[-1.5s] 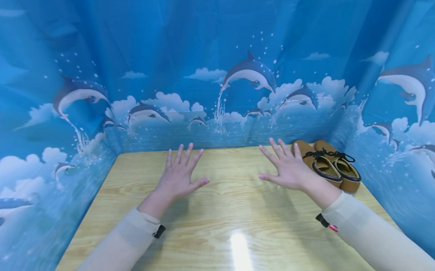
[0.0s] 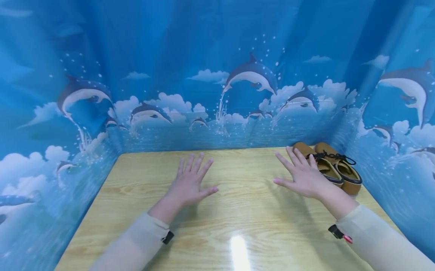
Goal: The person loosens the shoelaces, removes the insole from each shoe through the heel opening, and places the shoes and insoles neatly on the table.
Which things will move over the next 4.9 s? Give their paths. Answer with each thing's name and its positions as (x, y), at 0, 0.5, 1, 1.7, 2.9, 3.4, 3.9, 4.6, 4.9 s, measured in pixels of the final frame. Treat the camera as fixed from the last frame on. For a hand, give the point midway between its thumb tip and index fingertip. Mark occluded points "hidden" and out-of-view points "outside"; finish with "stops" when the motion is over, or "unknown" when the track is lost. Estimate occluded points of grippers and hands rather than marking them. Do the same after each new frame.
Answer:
tan shoe with black laces: (321, 164) (321, 164) (321, 164) (321, 164) (312, 170) (305, 170) (292, 174) (280, 178) (276, 181)
left hand: (215, 173) (222, 176) (231, 179) unknown

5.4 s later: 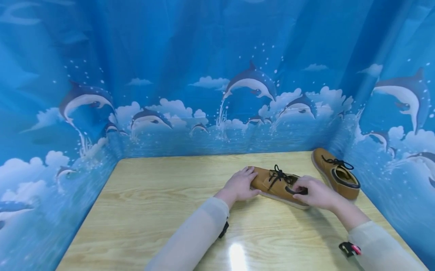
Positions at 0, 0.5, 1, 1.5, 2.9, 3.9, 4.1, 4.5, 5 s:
tan shoe with black laces: (276, 186) (280, 187) (279, 187) (271, 188) (243, 200) (238, 205) stops
left hand: (259, 182) (260, 180) (261, 178) (252, 183) (222, 200) (217, 204) stops
right hand: (293, 196) (297, 186) (297, 187) (289, 190) (262, 197) (257, 202) (257, 202) (257, 201) (257, 198)

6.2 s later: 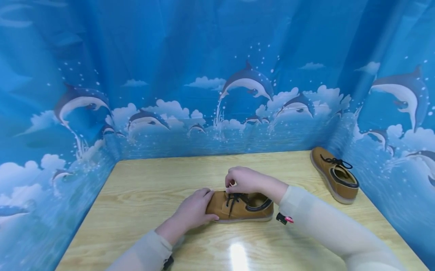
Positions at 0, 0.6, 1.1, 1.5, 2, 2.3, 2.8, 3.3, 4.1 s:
right hand: (226, 191) (231, 192) (224, 182) (219, 163) (216, 152) (219, 144) (225, 155) (230, 166) (230, 180)

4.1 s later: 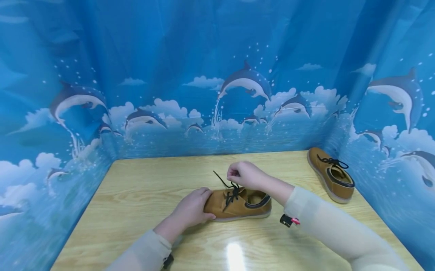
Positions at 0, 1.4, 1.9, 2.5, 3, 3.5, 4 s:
right hand: (228, 179) (228, 203) (221, 199) (213, 175) (210, 155) (227, 155) (237, 165)

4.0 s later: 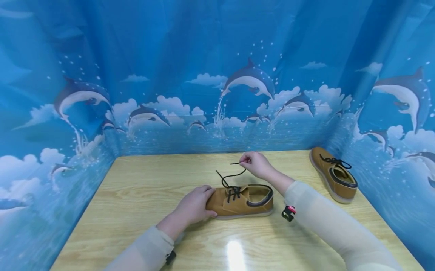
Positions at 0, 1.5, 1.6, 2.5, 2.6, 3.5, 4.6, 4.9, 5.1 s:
right hand: (239, 164) (238, 184) (238, 184) (236, 190) (236, 191) (239, 186) (240, 187) (238, 185) (236, 184)

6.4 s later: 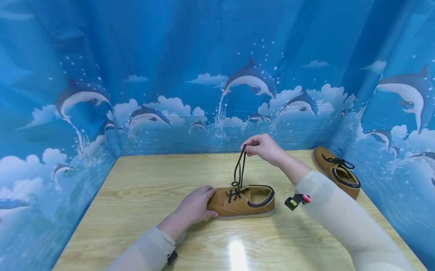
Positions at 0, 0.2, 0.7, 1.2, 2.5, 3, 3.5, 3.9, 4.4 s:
right hand: (242, 149) (244, 144) (249, 144) (252, 152) (252, 173) (252, 181) (251, 187) stops

